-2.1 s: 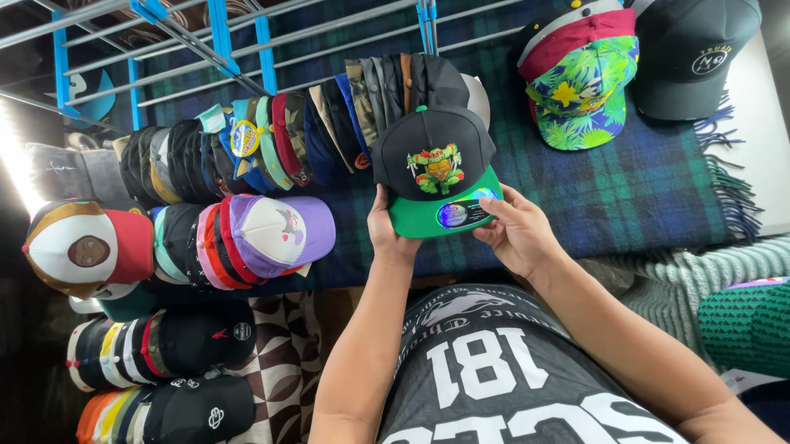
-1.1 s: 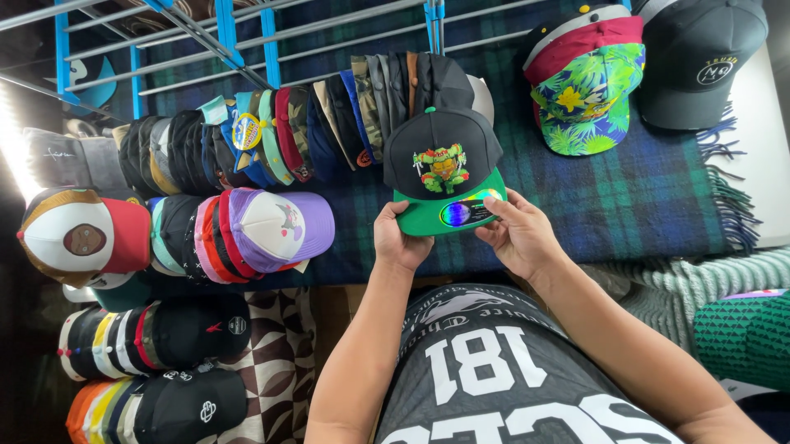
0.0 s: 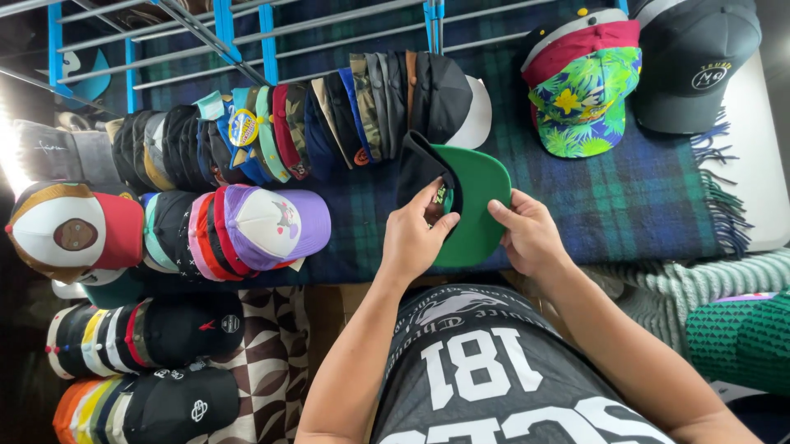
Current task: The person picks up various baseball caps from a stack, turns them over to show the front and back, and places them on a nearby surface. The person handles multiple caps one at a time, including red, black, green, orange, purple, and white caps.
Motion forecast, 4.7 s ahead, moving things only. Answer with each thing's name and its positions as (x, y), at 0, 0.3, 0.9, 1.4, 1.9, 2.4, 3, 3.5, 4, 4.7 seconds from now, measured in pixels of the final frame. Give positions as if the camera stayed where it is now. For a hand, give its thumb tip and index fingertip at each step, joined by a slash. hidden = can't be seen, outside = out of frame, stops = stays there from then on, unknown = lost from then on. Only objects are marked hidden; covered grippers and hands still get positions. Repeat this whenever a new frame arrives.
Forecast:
black Ninja Turtles cap with green brim: (454, 197) (453, 195) (452, 192) (448, 204) (427, 197) (419, 193) (372, 224) (388, 217) (381, 203) (423, 202)
left hand: (455, 216)/(442, 178) (424, 202)/(412, 171) (397, 204)/(380, 170) (440, 214)/(425, 210) (344, 198)/(340, 196) (430, 220)/(429, 195) (385, 222)/(395, 194) (352, 208)/(373, 187) (321, 224)/(360, 194) (351, 211)/(376, 187)
right hand: (489, 202)/(486, 195) (496, 198)/(491, 187) (507, 197)/(498, 186) (482, 196)/(481, 186) (496, 191)/(496, 180) (492, 206)/(492, 197) (423, 297)/(391, 294) (407, 296)/(378, 287) (398, 271)/(381, 269) (482, 130)/(468, 158)

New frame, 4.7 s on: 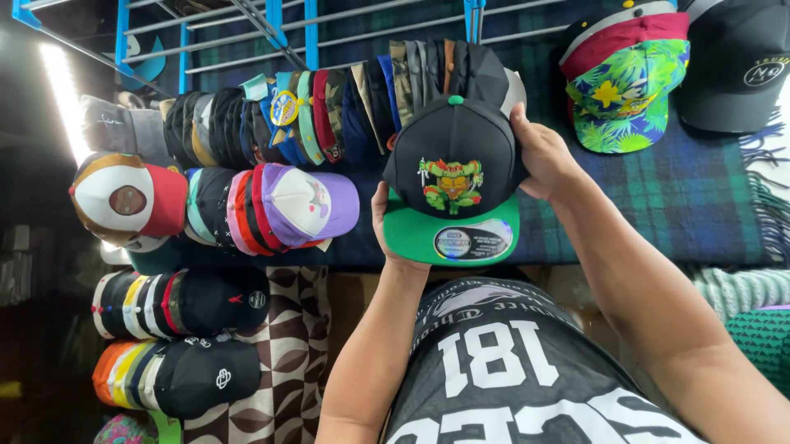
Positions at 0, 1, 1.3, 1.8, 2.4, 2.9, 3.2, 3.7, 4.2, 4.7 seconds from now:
black Ninja Turtles cap with green brim: (453, 180) (466, 185) (470, 167) (442, 149) (410, 185) (349, 209) (288, 279) (222, 342) outside outside
left hand: (382, 184)/(409, 162) (395, 170)/(418, 158) (408, 176)/(431, 163) (395, 169)/(414, 154) (357, 183)/(367, 174) (339, 243)/(347, 233) (338, 310)/(332, 304) (277, 352)/(277, 353) outside (178, 428)/outside
right hand: (517, 112)/(501, 140) (530, 87)/(520, 124) (543, 92)/(534, 126) (501, 146)/(477, 150) (455, 208)/(453, 196) (402, 224)/(398, 210) (351, 277)/(347, 262) (310, 308)/(314, 294) (293, 318)/(298, 312) (276, 325)/(284, 318)

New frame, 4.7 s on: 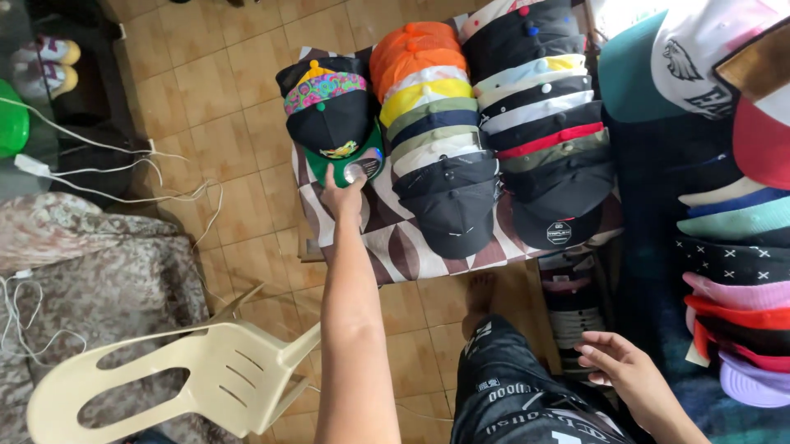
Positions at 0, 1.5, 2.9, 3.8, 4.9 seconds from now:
white and mustard cap with red brim: (755, 99) outside outside outside outside
left hand: (362, 174)/(330, 163) (788, 131)/(712, 123) outside outside outside
right hand: (585, 348)/(580, 336) (697, 419)/(689, 399) outside outside outside

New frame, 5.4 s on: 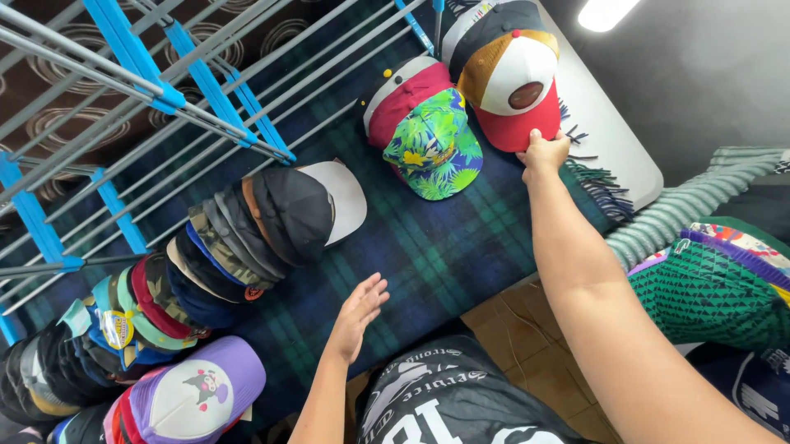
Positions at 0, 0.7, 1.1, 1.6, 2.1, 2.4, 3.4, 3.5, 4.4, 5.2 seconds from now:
white and mustard cap with red brim: (512, 90) (524, 78) hidden hidden hidden hidden (511, 60) stops
purple and white cartoon cap: (197, 395) (197, 395) (197, 395) (197, 395) (236, 356) (180, 419) (296, 366) (311, 357) (402, 232) (514, 151)
left hand: (378, 293)/(378, 274) (340, 339)/(338, 319) (284, 394)/(276, 365) outside outside outside (322, 373)/(302, 348) (328, 363)/(312, 338) (379, 271)/(376, 241) (384, 256)/(400, 237)
right hand: (535, 127)/(555, 128) (520, 112)/(557, 112) (479, 194)/(501, 185) (259, 383)/(254, 375) (265, 336)/(273, 317) (234, 399)/(230, 381) (342, 354)/(340, 339) (352, 347)/(351, 335) (450, 310)/(458, 262) (529, 209)/(547, 190)

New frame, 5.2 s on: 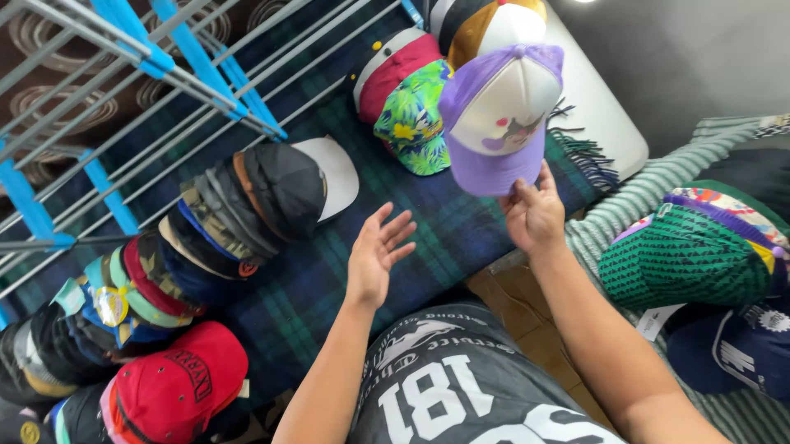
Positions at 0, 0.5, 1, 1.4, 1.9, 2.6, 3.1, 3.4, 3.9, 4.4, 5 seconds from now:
purple and white cartoon cap: (500, 118) (504, 73) (517, 49) (506, 50) (497, 49) (473, 89) hidden hidden hidden hidden hidden
black cap with silver lettering and gold sticker: (21, 423) (21, 423) (21, 423) (21, 423) (21, 423) (21, 423) (21, 423) (21, 423) (29, 434) (75, 363) (16, 400)
left hand: (373, 221)/(389, 206) (352, 278)/(355, 268) (342, 289)/(342, 280) (340, 296)/(336, 286) (342, 304)/(335, 292) (317, 333)/(307, 319) (192, 407)/(185, 403) outside outside (119, 442)/(101, 438) outside
right hand: (516, 178)/(533, 159) (508, 110)/(548, 103) (504, 86)/(575, 88) (499, 83)/(547, 80) (499, 90)/(539, 67) (474, 159)/(488, 140) (365, 295)/(367, 282) (331, 317)/(332, 300) (274, 360)/(272, 342) (70, 410)/(73, 394) (112, 349)/(101, 331)

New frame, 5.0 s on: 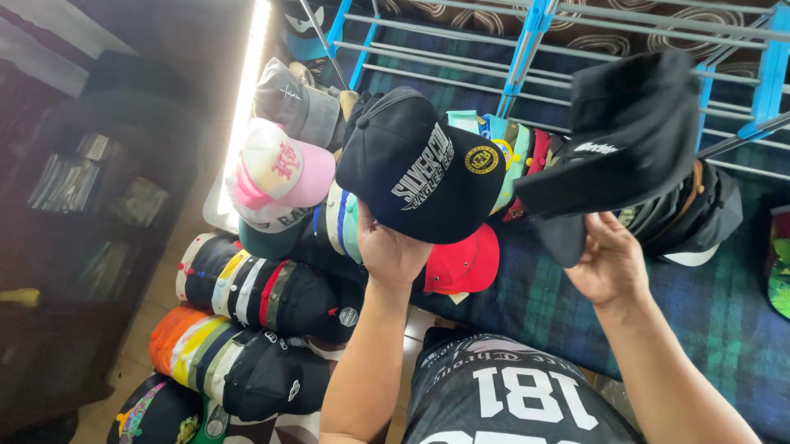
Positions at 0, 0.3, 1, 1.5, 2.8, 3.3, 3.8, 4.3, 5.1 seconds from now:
black cap with silver lettering and gold sticker: (420, 166) (472, 181) (522, 195) (404, 84) hidden hidden hidden hidden hidden
red LXYRXX cap: (463, 261) (463, 261) (463, 261) (463, 261) (463, 261) (467, 250) (519, 271) (664, 305) outside
left hand: (360, 195)/(394, 166) (375, 219)/(424, 184) (390, 273)/(498, 227) (407, 140)/(386, 129) outside/(386, 13) (450, 265)/(430, 244) (474, 250)/(474, 237) (668, 335)/(665, 303) (687, 308)/(735, 303)
right hand: (584, 218)/(580, 197) (522, 215)/(543, 195) (529, 235)/(532, 223) (505, 226)/(502, 206) (555, 272)/(551, 263) (498, 262)/(508, 258) (575, 329)/(570, 259) (687, 329)/(682, 346) outside

